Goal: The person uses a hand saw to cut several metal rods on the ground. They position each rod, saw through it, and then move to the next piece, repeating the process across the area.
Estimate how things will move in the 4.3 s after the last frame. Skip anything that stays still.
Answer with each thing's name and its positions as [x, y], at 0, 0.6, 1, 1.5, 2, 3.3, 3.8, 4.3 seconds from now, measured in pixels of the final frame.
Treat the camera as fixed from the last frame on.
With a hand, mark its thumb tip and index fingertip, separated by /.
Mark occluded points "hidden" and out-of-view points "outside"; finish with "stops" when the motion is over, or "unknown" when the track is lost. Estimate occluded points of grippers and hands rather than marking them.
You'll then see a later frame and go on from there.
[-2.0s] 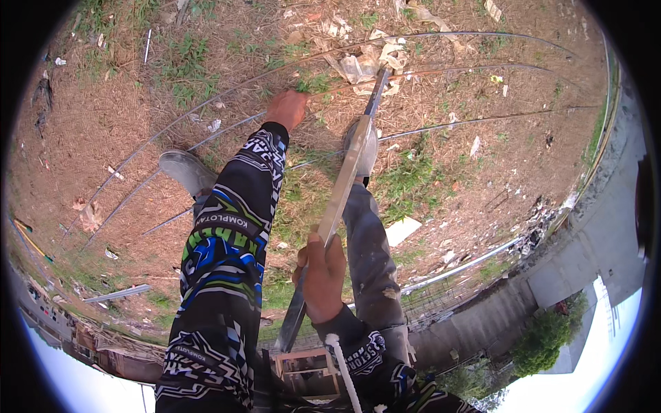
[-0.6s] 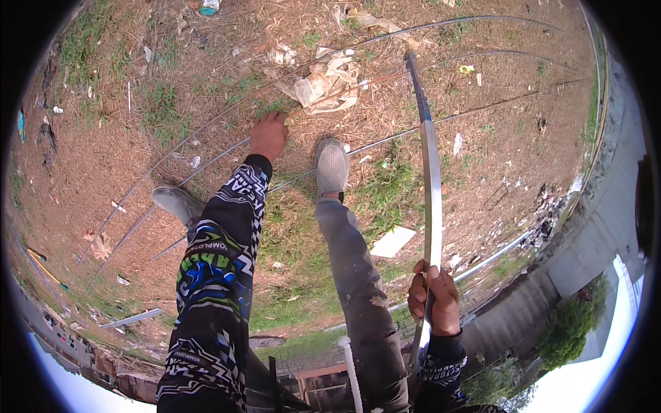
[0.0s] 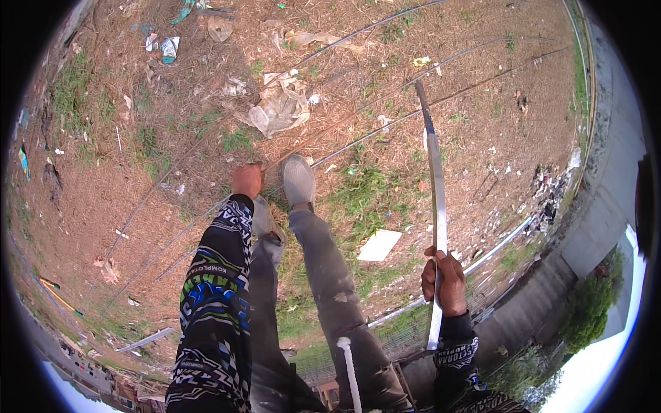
long metal bar tool with blue neck: [438, 201] [432, 193] [470, 187] [452, 187] [392, 183] [379, 181] [456, 174] [412, 203]
long thin steel rod: [299, 145] [331, 116] [345, 125] [347, 125] [343, 118] [332, 122] [331, 128] [324, 127]
left hand: [262, 173]/[258, 170] [304, 142]/[301, 132] [320, 145]/[316, 143] [320, 147]/[318, 145] [315, 140]/[313, 140] [300, 148]/[300, 144] [297, 155]/[298, 147] [293, 149]/[296, 140]
right hand: [441, 254]/[426, 256] [441, 226]/[431, 232] [479, 224]/[468, 228] [455, 209]/[446, 214] [379, 211]/[380, 218] [364, 207]/[368, 214] [454, 229]/[448, 237] [421, 237]/[413, 246]

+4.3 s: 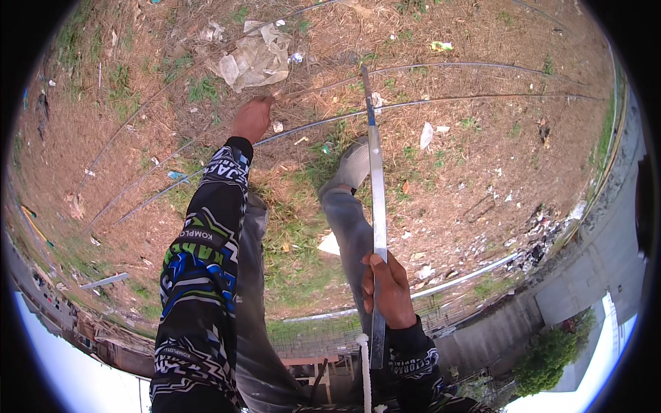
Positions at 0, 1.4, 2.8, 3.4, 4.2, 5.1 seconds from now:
long metal bar tool with blue neck: [379, 206] [280, 179] [461, 235] [476, 182] [495, 207] [587, 100]
long thin steel rod: [308, 92] [263, 100] [334, 120] [359, 111] [367, 60] [455, 38]
left hand: [266, 109]/[272, 99] [232, 121]/[233, 113] [226, 145]/[214, 163] [234, 165]/[221, 174] [304, 99]/[298, 91] [467, 42]/[464, 40]
right hand: [376, 252]/[365, 260] [253, 200]/[256, 208] [427, 277]/[405, 279] [466, 200]/[448, 211] [489, 231]/[475, 236] [595, 116]/[587, 118]

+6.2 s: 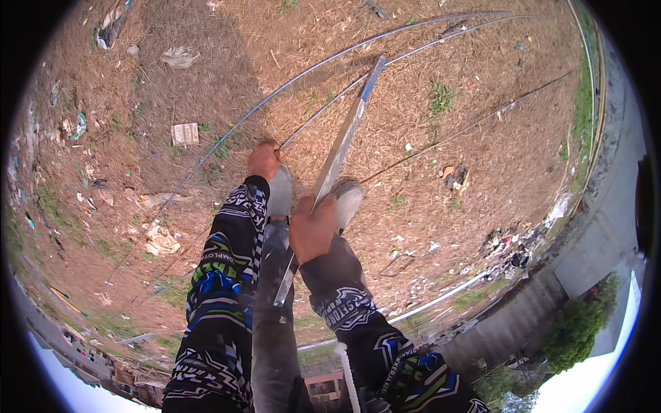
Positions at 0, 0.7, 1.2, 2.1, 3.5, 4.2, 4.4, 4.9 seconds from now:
long metal bar tool with blue neck: [328, 176] [439, 210] [434, 227] [373, 240] [320, 271] [169, 281] [173, 287] [176, 291]
long thin steel rod: [268, 157] [271, 157] [289, 183] [291, 186] [237, 217] [237, 217] [253, 220] [266, 202]
left hand: [280, 153]/[276, 151] [277, 160]/[276, 147] [298, 179]/[295, 177] [297, 183]/[299, 181] [244, 239]/[251, 238] [230, 229]/[233, 223] [251, 223]/[250, 218] [265, 206]/[265, 205]
right hand: [309, 195]/[320, 202] [443, 243]/[427, 241] [441, 259]/[428, 262] [360, 263]/[359, 272] [346, 311]/[349, 305] [173, 298]/[187, 294] [175, 300]/[183, 294] [171, 330]/[168, 325]

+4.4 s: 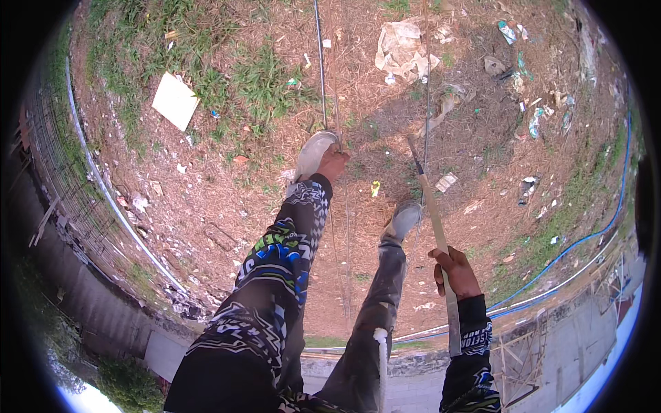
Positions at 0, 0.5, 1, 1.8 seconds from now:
long metal bar tool with blue neck: [439, 237] [435, 237] [396, 238] [372, 240]
long thin steel rod: [341, 150] [347, 165] [355, 192] [366, 176]
left hand: [347, 159]/[348, 152] [352, 175]/[348, 166] [352, 213]/[349, 206] [361, 212]/[360, 204]
right hand: [437, 250]/[433, 259] [445, 289]/[447, 289] [409, 269]/[414, 272] [380, 274]/[388, 273]

